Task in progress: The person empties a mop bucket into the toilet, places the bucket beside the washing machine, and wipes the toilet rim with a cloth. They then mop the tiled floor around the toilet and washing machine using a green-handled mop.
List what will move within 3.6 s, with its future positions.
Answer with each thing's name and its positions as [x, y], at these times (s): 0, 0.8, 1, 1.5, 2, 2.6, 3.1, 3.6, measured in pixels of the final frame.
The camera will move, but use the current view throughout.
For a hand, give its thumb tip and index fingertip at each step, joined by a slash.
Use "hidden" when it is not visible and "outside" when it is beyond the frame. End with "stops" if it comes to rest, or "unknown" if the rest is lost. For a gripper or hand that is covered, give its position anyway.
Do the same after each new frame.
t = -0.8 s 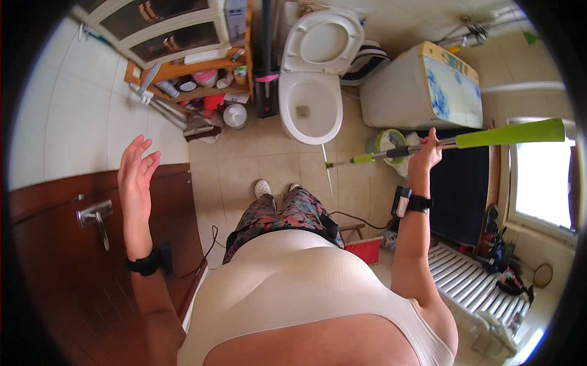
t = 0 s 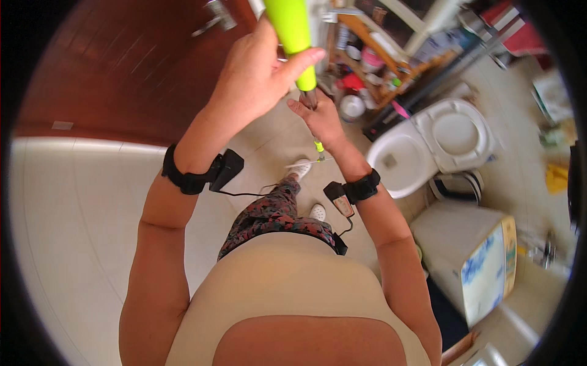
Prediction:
green-handled floor squeegee mop: [309, 93] [138, 209] [141, 213] [130, 183] [138, 182] hidden hidden hidden
left hand: [313, 60]/[296, 33] [116, 200]/[112, 209] [120, 208]/[116, 217] [109, 167]/[101, 178] [123, 160]/[112, 159] [243, 130]/[237, 120] [339, 196]/[337, 182] [430, 213]/[429, 206]
right hand: [286, 110]/[299, 100] [366, 148]/[371, 142] [360, 144]/[366, 137] [350, 143]/[355, 135] [378, 178]/[384, 172] [384, 255]/[386, 255] [448, 299]/[452, 300] [470, 275]/[475, 280]

